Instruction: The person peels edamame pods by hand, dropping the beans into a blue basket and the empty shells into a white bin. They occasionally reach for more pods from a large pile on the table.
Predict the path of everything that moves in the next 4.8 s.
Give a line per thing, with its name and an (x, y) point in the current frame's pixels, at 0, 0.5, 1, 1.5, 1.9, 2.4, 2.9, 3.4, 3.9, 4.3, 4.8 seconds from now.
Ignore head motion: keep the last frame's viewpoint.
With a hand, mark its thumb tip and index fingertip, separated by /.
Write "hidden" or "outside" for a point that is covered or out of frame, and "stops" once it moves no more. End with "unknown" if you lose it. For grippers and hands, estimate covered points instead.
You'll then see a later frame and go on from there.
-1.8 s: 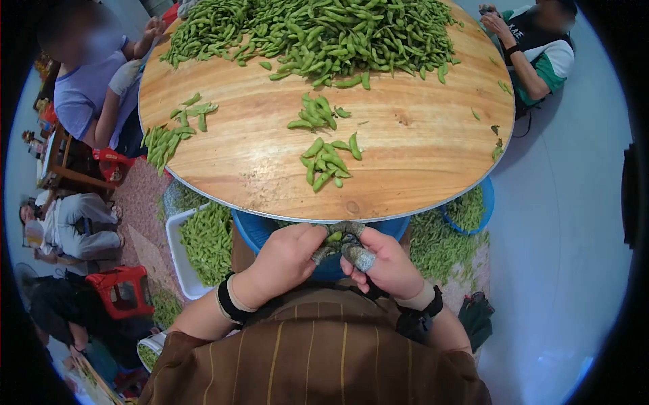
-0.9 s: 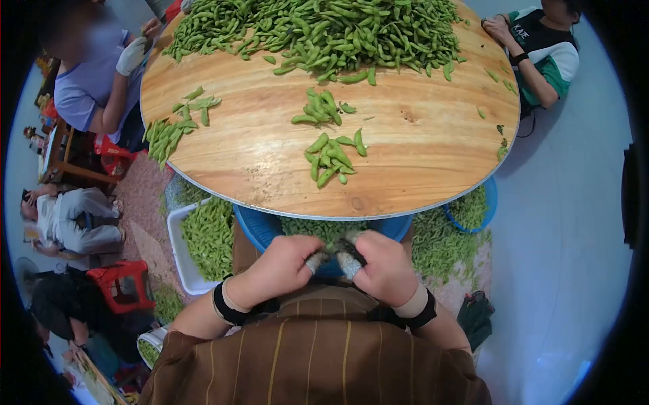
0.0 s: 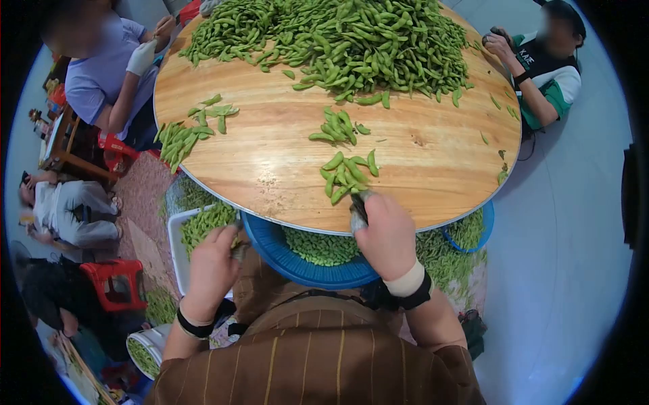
green edamame pod: (340, 194) (342, 190) (341, 229) (316, 209) (337, 234) (339, 245) (337, 241) (337, 276) (332, 266) (304, 253) hidden
green edamame pod: hidden hidden (325, 185) (325, 185) (325, 185) (325, 185) (325, 185) (325, 185) (325, 185) (325, 185) (315, 223)
left hand: (234, 251)/(234, 228) (321, 215)/(332, 187) (324, 245)/(331, 212) (322, 226)/(330, 219) (327, 252)/(337, 237) (323, 261)/(325, 252) (321, 256)/(326, 240) (324, 290)/(334, 279) (322, 282)/(323, 275) (289, 266)/(295, 271) (245, 253)/(241, 237)
right hand: (365, 219)/(365, 204) (359, 206)/(361, 187) (363, 246)/(366, 234) (365, 243)/(365, 219) (352, 262)/(349, 250) (353, 262)/(339, 247) (351, 260)/(339, 247) (348, 281)/(354, 269) (340, 274)/(347, 268) (338, 256)/(344, 243) (322, 235)/(325, 218)

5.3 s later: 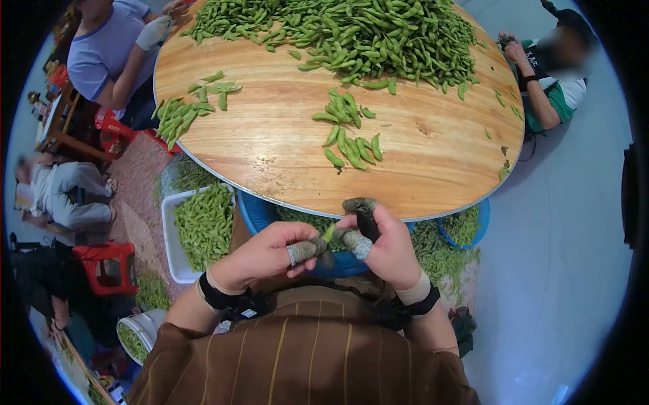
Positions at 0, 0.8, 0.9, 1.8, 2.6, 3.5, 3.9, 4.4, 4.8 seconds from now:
green edamame pod: (352, 158) (352, 158) (352, 158) (352, 158) (352, 158) (355, 159) (341, 205) (341, 220) (349, 229)
left hand: (318, 250)/(323, 255) (322, 248)/(323, 251) (325, 245)/(325, 244) (329, 252)/(327, 243) (313, 260)/(317, 258) (222, 235)/(217, 231) (336, 228)/(349, 225) (329, 238)/(341, 230) (329, 244)/(341, 232)
right hand: (342, 242)/(345, 217) (350, 244)/(331, 230) (345, 244)/(329, 231) (345, 255)/(331, 242) (351, 251)/(358, 239) (371, 185)/(370, 170) (358, 236)/(359, 217) (356, 253)/(351, 235) (361, 248)/(350, 221)

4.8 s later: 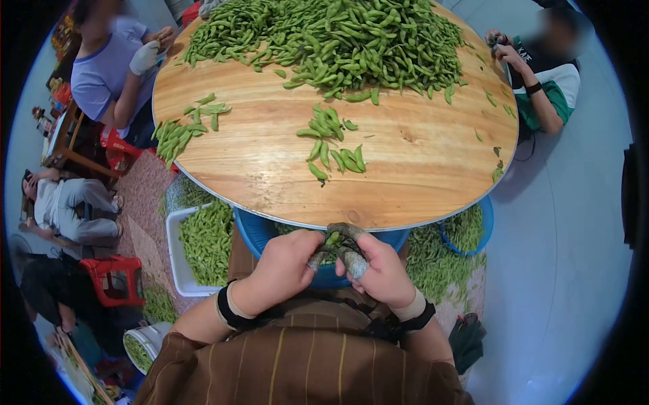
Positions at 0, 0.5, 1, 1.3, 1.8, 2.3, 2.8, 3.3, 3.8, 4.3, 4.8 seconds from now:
green edamame pod: (334, 239) (328, 245) (325, 248) (319, 257) hidden hidden hidden hidden hidden hidden hidden
green edamame pod: (359, 158) (359, 158) (359, 158) (359, 158) (359, 157) (349, 219) (339, 230) (335, 219) (338, 238) (332, 241) (326, 253)
left hand: (313, 254)/(324, 242) (312, 260)/(315, 248) (308, 251)/(315, 255) (295, 268)/(310, 259) (215, 256)/(214, 238) (307, 222)/(318, 214) (317, 249)/(321, 233) (318, 244)/(331, 234) (316, 253)/(320, 251) (309, 257)/(318, 245) (310, 263)/(319, 261)
right hand: (343, 257)/(333, 231) (338, 255)/(325, 246) (337, 257)/(333, 252) (341, 260)/(345, 248) (368, 180)/(370, 165) (365, 223)/(358, 212) (352, 231)/(346, 223) (352, 251)/(342, 235) (353, 258)/(339, 240) (339, 264)/(330, 249) (334, 264)/(337, 251)

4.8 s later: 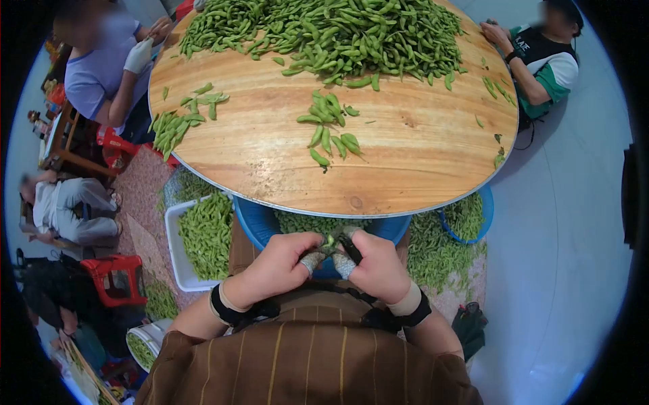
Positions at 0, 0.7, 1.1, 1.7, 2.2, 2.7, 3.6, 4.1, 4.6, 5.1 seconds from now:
green edamame pod: (330, 241) (325, 255) hidden hidden hidden hidden hidden hidden hidden hidden
green edamame pod: (350, 146) (350, 146) (350, 146) (338, 207) (328, 212) (331, 225) (325, 234) (321, 250) (263, 221) hidden
green edamame pod: hidden hidden hidden (352, 138) (352, 138) (352, 138) (352, 138) (352, 138) (352, 138) (343, 180)
left hand: (314, 251)/(323, 249) (321, 264)/(323, 258) (243, 246)/(240, 240) (329, 227)/(345, 212) (316, 231)/(324, 214) (312, 231)/(315, 225) (305, 252)/(321, 244) (298, 268)/(318, 260) (248, 238)/(252, 227) (285, 234)/(297, 226)
right hand: (339, 252)/(342, 238) (328, 262)/(332, 254) (341, 231)/(340, 214) (357, 216)/(348, 215) (345, 237)/(337, 220) (344, 247)/(330, 227) (337, 249)/(332, 240) (333, 260)/(341, 245) (356, 192)/(362, 183) (352, 190)/(355, 173)

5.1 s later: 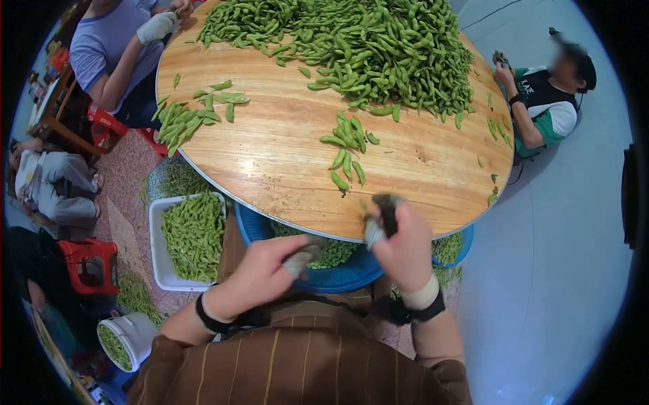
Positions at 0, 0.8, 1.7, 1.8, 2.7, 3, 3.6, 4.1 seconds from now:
green edamame pod: (365, 209) (333, 249) (336, 266) (330, 275) hidden hidden hidden hidden
green edamame pod: (358, 172) (358, 172) (358, 172) (358, 172) (358, 172) (357, 167) (340, 209) (342, 221)
left hand: (306, 256)/(317, 248) (324, 261)/(329, 259) (323, 264)/(331, 274) (316, 269)/(324, 278) (216, 237)/(211, 234) (268, 236)/(267, 224) (315, 224)/(324, 204) (317, 240)/(333, 223)
right hand: (375, 220)/(380, 204) (351, 273)/(339, 248) (337, 280)/(336, 260) (334, 284)/(334, 269) (360, 198)/(358, 181) (359, 198)/(359, 182) (355, 221)/(359, 200) (354, 242)/(344, 218)

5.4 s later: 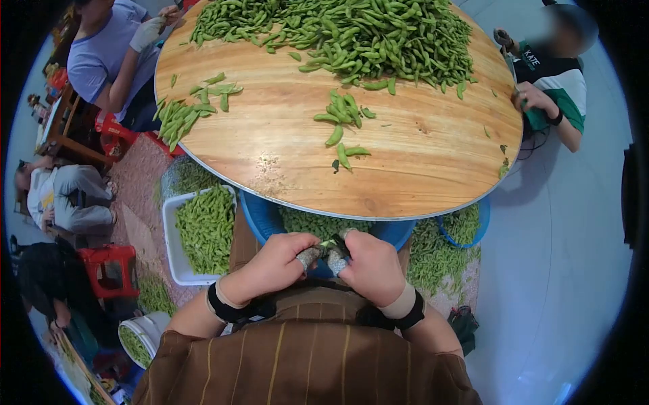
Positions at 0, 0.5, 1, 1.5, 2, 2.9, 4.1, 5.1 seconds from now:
green edamame pod: (343, 156) (343, 156) (343, 156) (343, 156) (343, 156) (347, 163) (344, 214) (343, 233)
left hand: (313, 255)/(319, 251) (312, 254)/(320, 252) (311, 258)/(321, 249) (295, 247)/(311, 240) (298, 254)/(321, 241) (264, 235)/(273, 222) (325, 237)/(337, 223) (336, 242)/(341, 241)
right hand: (337, 257)/(348, 247) (335, 249)/(341, 253) (340, 257)/(342, 249) (355, 249)/(358, 238) (341, 247)/(342, 231) (356, 188)/(360, 171) (357, 240)/(349, 213) (360, 246)/(345, 232)

